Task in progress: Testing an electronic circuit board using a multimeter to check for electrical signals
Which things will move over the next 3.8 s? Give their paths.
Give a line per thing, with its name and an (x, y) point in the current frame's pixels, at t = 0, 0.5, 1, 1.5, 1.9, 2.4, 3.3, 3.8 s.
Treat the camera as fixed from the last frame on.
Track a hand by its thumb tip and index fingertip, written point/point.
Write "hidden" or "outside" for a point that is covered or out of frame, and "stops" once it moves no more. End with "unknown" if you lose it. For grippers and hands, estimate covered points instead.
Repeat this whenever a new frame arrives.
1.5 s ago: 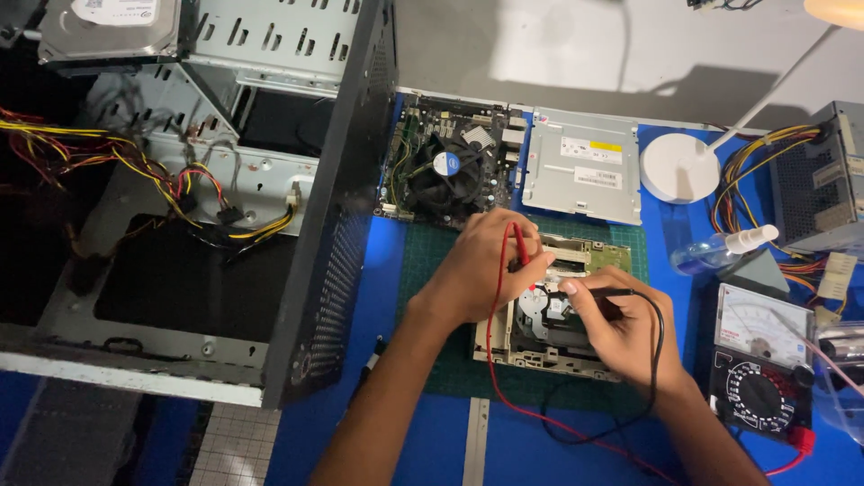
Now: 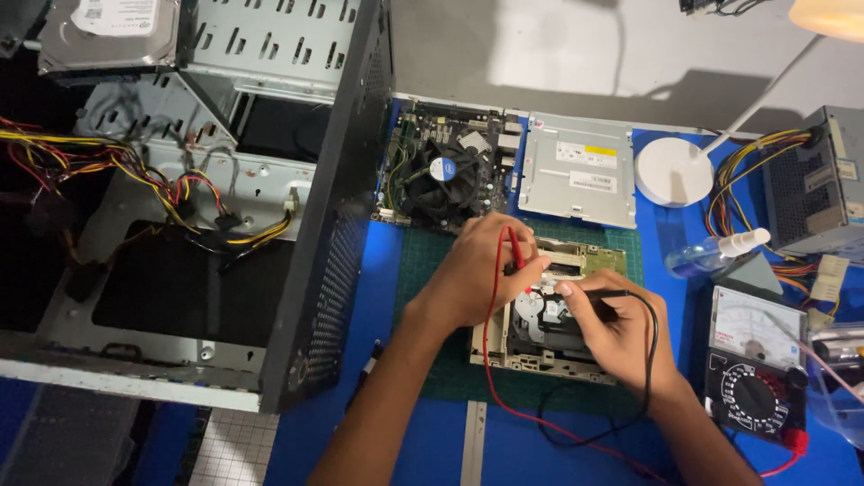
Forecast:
right hand: (569, 279)/(558, 296) (563, 283)/(562, 301) (565, 283)/(561, 296) (561, 289)/(559, 303) (557, 292)/(552, 301) stops

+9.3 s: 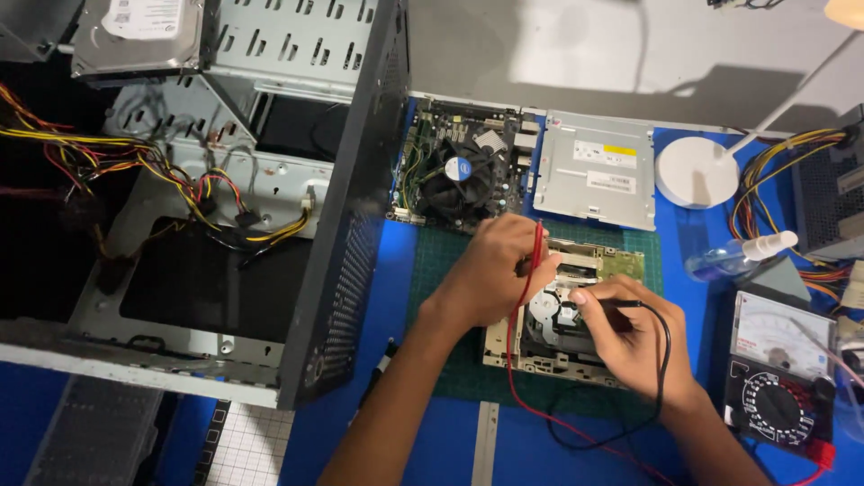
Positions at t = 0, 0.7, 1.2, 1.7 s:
black multimeter probe: (602, 302) (597, 303) (596, 309) (581, 315)
right hand: (580, 296)/(581, 305) (566, 292)/(575, 300) (569, 299)/(571, 308) (555, 312)/(560, 315)

